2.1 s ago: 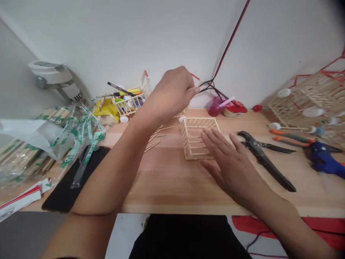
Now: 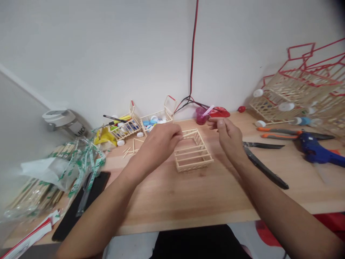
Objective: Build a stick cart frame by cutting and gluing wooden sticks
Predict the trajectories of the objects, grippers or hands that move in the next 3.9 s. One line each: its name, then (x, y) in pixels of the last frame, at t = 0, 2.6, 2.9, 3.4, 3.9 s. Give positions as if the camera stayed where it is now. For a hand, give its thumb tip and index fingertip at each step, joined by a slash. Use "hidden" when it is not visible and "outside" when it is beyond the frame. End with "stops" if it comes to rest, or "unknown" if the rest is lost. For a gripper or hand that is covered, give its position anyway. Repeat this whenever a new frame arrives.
blue hot glue gun: (318, 151) hidden (220, 121) stops
short thin wooden stick: (186, 135) (178, 116) (181, 116) stops
left hand: (179, 137)/(178, 144) (170, 120)/(173, 125) (174, 122)/(176, 127) stops

